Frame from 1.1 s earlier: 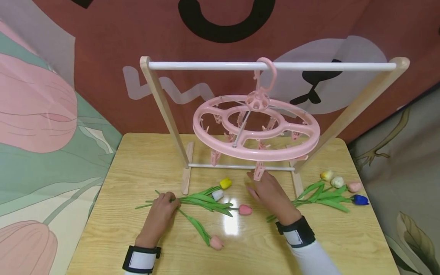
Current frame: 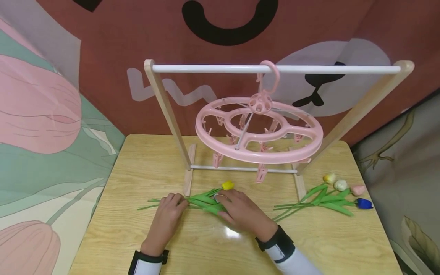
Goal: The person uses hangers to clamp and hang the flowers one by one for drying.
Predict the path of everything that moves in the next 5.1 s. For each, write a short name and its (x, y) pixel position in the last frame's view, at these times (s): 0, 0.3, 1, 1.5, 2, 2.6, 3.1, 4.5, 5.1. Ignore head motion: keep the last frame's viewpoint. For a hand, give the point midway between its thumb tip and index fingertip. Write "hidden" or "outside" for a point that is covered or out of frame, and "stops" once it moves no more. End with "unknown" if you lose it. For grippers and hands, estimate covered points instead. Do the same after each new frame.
pale pink tulip: (201, 207) (201, 207) (207, 191) (204, 182) (197, 182) (196, 176) (198, 170) (205, 160) (206, 153)
left hand: (187, 207) (188, 203) (196, 196) (217, 190) (212, 185) (207, 182) (209, 176) (213, 168) (186, 186)
right hand: (219, 205) (217, 206) (226, 196) (222, 190) (220, 178) (218, 159) (215, 159) (219, 161) (228, 163)

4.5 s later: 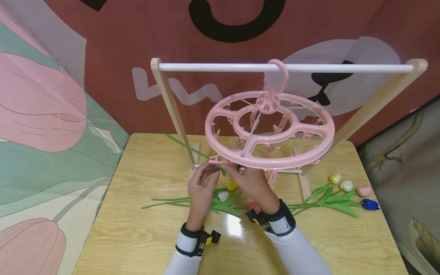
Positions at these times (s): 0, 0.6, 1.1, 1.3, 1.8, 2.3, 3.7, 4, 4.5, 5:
deep pink tulip: (216, 207) (216, 207) (216, 207) (216, 207) (216, 207) (205, 205) (223, 195) (226, 187) (229, 186) (230, 184)
left hand: (218, 167) (190, 185) (183, 203) (181, 205) (179, 206) (180, 206) (182, 190) (203, 195) (235, 193) (240, 189)
right hand: (224, 161) (233, 163) (220, 190) (218, 194) (217, 198) (218, 205) (252, 203) (255, 201) stops

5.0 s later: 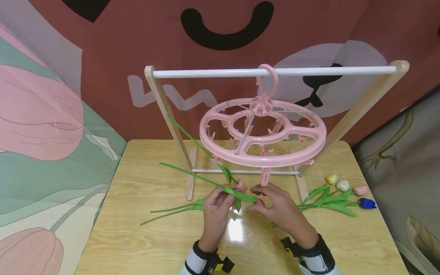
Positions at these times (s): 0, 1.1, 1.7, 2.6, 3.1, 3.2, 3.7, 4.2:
deep pink tulip: (220, 186) (226, 175) (229, 175) (228, 172) (228, 174) (229, 174) (235, 173) (237, 171)
left hand: (236, 191) (240, 185) (245, 182) (246, 180) (244, 181) (242, 182) (223, 182) (195, 189)
right hand: (252, 200) (264, 165) (258, 169) (253, 169) (253, 170) (253, 171) (268, 169) (263, 196)

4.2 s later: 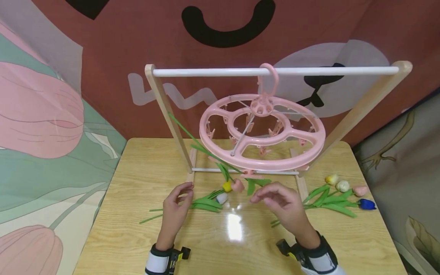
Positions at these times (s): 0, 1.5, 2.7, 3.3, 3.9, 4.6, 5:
yellow tulip: (202, 199) (202, 199) (209, 206) (215, 203) (220, 201) stops
left hand: (195, 188) (180, 208) (187, 205) (202, 207) (231, 203) (235, 205) (238, 206)
right hand: (263, 196) (227, 206) (228, 205) (245, 209) (243, 216) (285, 200) (307, 164)

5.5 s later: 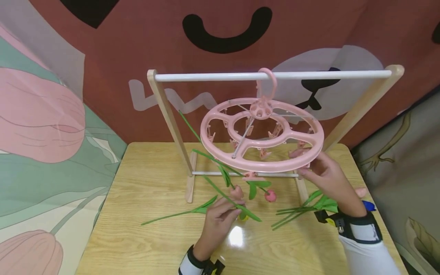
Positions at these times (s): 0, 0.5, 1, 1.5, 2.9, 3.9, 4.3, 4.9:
pink round clip hanger: (262, 131) (262, 132) (258, 133) (254, 133) (252, 132) (258, 132) stops
yellow tulip: (228, 198) (232, 194) (239, 191) (241, 187) (241, 184) (272, 191) (263, 187) (263, 187)
left hand: (245, 208) (247, 204) (253, 198) (255, 194) (255, 189) (220, 197) (193, 201) (177, 215)
right hand: (299, 160) (298, 164) (288, 174) (276, 183) (260, 184) (282, 180) (275, 198) (239, 211)

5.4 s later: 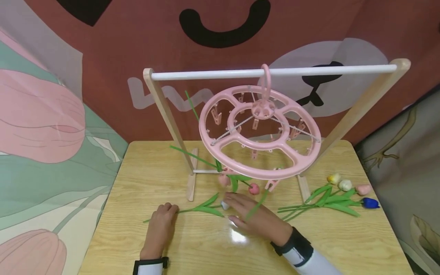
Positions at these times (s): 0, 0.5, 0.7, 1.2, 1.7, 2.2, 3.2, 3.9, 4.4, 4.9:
pink round clip hanger: (260, 129) (260, 129) (260, 129) (260, 129) (260, 129) (260, 129) (259, 129) (263, 132) (268, 135) (266, 135)
pale blue tulip: (195, 209) (202, 212) (209, 213) (226, 214) (235, 204) (240, 203) (241, 207) (236, 210) (233, 211) (230, 195)
left hand: (176, 214) (185, 215) (191, 215) (207, 212) (240, 211) (250, 210) (250, 214) (248, 217) (246, 210) (246, 195)
right hand: (228, 209) (228, 207) (231, 210) (247, 214) (256, 213) (258, 215) (301, 150) (296, 174) (273, 194) (258, 190)

